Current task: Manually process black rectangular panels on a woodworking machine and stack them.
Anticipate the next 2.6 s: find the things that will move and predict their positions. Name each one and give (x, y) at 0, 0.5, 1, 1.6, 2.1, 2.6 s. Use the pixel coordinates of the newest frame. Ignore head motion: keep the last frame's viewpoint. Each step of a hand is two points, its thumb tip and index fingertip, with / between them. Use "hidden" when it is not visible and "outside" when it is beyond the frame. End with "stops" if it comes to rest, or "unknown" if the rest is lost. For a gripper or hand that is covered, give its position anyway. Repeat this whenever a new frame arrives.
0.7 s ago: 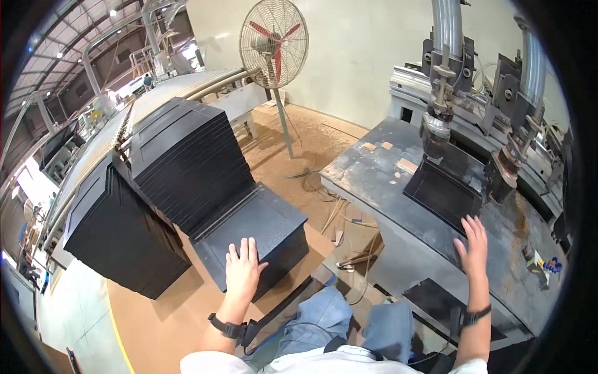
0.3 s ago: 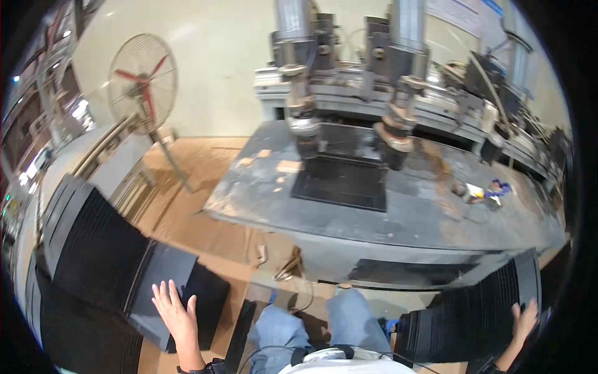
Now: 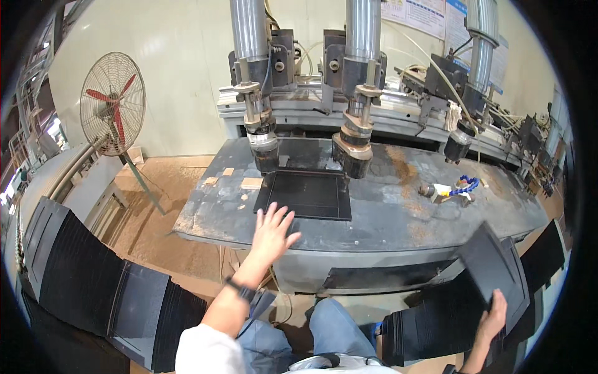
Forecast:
black rectangular panel: (305, 195) (286, 271) (143, 312) stops
black rectangular panel: (490, 266) (332, 215) (301, 191) (306, 193) stops
left hand: (298, 236)/(292, 213) (260, 299)/(270, 285) (147, 349)/(139, 328) (128, 371)/(128, 364) (125, 361)/(135, 347) (227, 346)/(236, 343)
right hand: (491, 312)/(498, 292) (357, 231)/(352, 219) (322, 216)/(321, 203) (177, 250)/(180, 252) (163, 267)/(171, 274) (378, 271)/(385, 249)

